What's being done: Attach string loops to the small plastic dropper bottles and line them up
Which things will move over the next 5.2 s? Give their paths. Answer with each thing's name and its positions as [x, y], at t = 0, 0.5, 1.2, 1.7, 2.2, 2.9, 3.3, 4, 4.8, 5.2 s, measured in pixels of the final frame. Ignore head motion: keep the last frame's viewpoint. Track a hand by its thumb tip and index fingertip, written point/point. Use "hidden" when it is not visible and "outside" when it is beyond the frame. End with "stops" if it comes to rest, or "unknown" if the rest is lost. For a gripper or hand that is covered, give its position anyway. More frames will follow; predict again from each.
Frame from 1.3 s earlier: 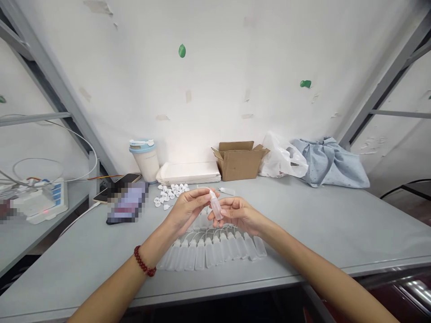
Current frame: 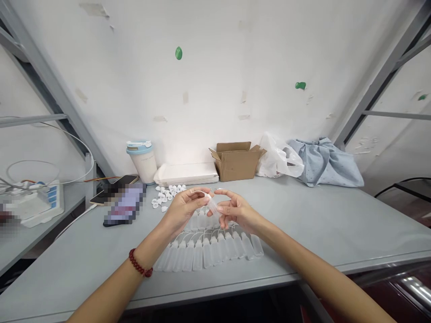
translucent dropper bottle with white cap: [213, 205] [217, 206] [218, 206] [214, 203] [216, 202] [217, 204] [218, 204] [216, 207] [228, 192] [233, 195]
left hand: [210, 198]/[211, 193] [210, 200]/[210, 188] [209, 200]/[211, 192] [210, 198]/[210, 197] [212, 202]/[213, 200] [214, 205]/[211, 217] [214, 205]/[216, 208] [214, 209]/[209, 218] [194, 193]/[197, 189] [224, 220]/[224, 219]
right hand: [218, 209]/[212, 194] [221, 205]/[216, 214] [222, 205]/[216, 213] [217, 206]/[215, 203] [222, 197]/[220, 204] [221, 200]/[221, 205] [223, 196]/[230, 207] [219, 198]/[230, 208] [229, 193]/[226, 189] [243, 206]/[243, 209]

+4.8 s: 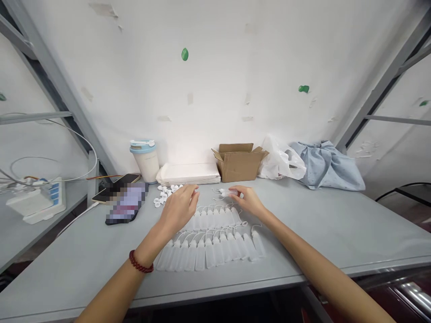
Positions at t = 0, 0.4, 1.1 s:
translucent dropper bottle with tether: [236, 215] [236, 215] [245, 219]
left hand: [197, 193]/[200, 189] [227, 221]/[227, 219] [252, 258]/[254, 255]
right hand: [230, 194]/[228, 190] [245, 207]/[245, 210] [249, 229]/[248, 230]

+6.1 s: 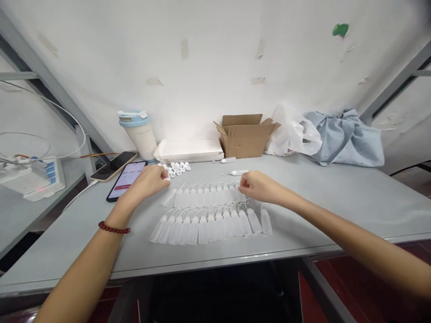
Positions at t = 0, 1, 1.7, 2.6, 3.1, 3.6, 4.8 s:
translucent dropper bottle with tether: [241, 193] [217, 183] stops
small white nozzle cap: [167, 179] [204, 171] [210, 178] [212, 181] [212, 184] stops
left hand: [166, 182]/[167, 183] [206, 173]/[206, 168] [212, 180]/[209, 176] [213, 179]/[214, 184] [213, 186]/[214, 192] [213, 183]/[212, 196] [213, 185]/[209, 201]
right hand: [241, 187]/[244, 188] [212, 186]/[209, 185] [216, 187]/[215, 179] [222, 177]/[223, 188] [223, 176]/[228, 190] [221, 182]/[215, 180] [223, 182]/[217, 182]

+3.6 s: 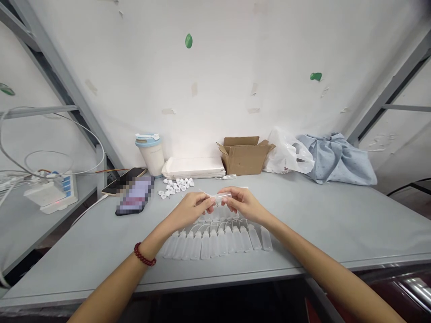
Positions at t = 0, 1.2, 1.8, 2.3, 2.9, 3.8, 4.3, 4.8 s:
translucent dropper bottle with tether: [220, 197] [221, 198] [221, 198] [236, 181] stops
small white nozzle cap: [213, 199] [214, 201] [214, 199] [227, 178] [229, 182] stops
small white nozzle cap: hidden hidden hidden hidden [165, 198] [172, 196] [189, 190] [192, 188]
left hand: [215, 198]/[215, 211] [216, 200]/[212, 216] [211, 200]/[210, 207] [159, 192]/[163, 192] [161, 199]/[166, 195] [172, 198]/[169, 200] [191, 191]/[186, 195] [195, 189]/[191, 191]
right hand: [223, 198]/[218, 195] [224, 198]/[219, 197] [225, 193]/[229, 201] [241, 180]/[239, 177] [241, 183]/[236, 180] [236, 191]/[237, 193] [233, 208]/[244, 215] [234, 208]/[246, 214]

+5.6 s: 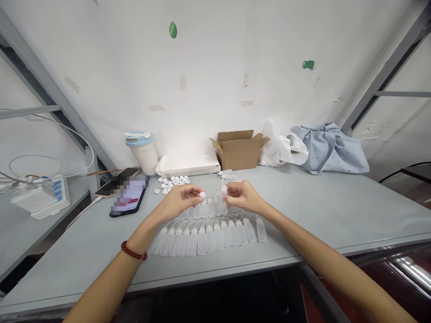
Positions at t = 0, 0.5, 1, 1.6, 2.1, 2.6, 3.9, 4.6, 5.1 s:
translucent dropper bottle with tether: [225, 195] [215, 200] [214, 199] [215, 207] [214, 208] [217, 205] [214, 199] stops
small white nozzle cap: [202, 195] [208, 196] [207, 197] [209, 205] [208, 206] [211, 204] [206, 198] stops
left hand: [205, 198]/[205, 196] [210, 199]/[213, 199] [210, 199]/[209, 205] [212, 208]/[210, 211] [213, 204]/[205, 219] [215, 206]/[210, 213] [213, 203]/[210, 202] [213, 200]/[211, 201] [213, 198]/[210, 207]
right hand: [224, 199]/[227, 201] [219, 208]/[215, 210] [217, 197]/[210, 200] [218, 197]/[217, 202] [216, 199]/[217, 202] [218, 196]/[220, 201] [218, 195]/[221, 205] stops

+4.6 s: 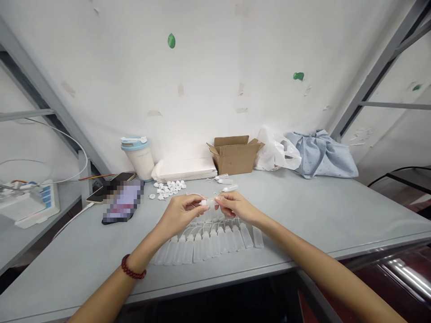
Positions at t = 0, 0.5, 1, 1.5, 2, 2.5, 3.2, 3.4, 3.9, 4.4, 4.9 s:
translucent dropper bottle with tether: [211, 204] [211, 204] [212, 202] [214, 201] [212, 202] [214, 202] [218, 187] [227, 182] [227, 185] stops
small white nozzle cap: [203, 203] [204, 203] [205, 203] [206, 203] [204, 204] [206, 203] [213, 186] [221, 181] [222, 185] stops
small white nozzle cap: [152, 196] [152, 196] [152, 196] [152, 196] [152, 196] [152, 196] [152, 196] [152, 196] [157, 197] [161, 198] [164, 197]
left hand: [209, 206]/[208, 207] [209, 204]/[207, 213] [207, 201]/[207, 214] [206, 201]/[205, 217] [205, 204]/[203, 214] [206, 207]/[209, 206] [198, 198]/[199, 196] [188, 192]/[189, 190] [162, 185]/[164, 186] [158, 199]/[161, 195] [162, 198]/[162, 199]
right hand: [215, 197]/[219, 210] [215, 198]/[219, 210] [214, 199]/[220, 210] [214, 200]/[213, 203] [213, 201]/[211, 203] [215, 196]/[224, 206] [224, 186]/[220, 189] [232, 182]/[226, 178] [234, 185]/[228, 181] [232, 190]/[229, 188] [226, 196]/[227, 199]

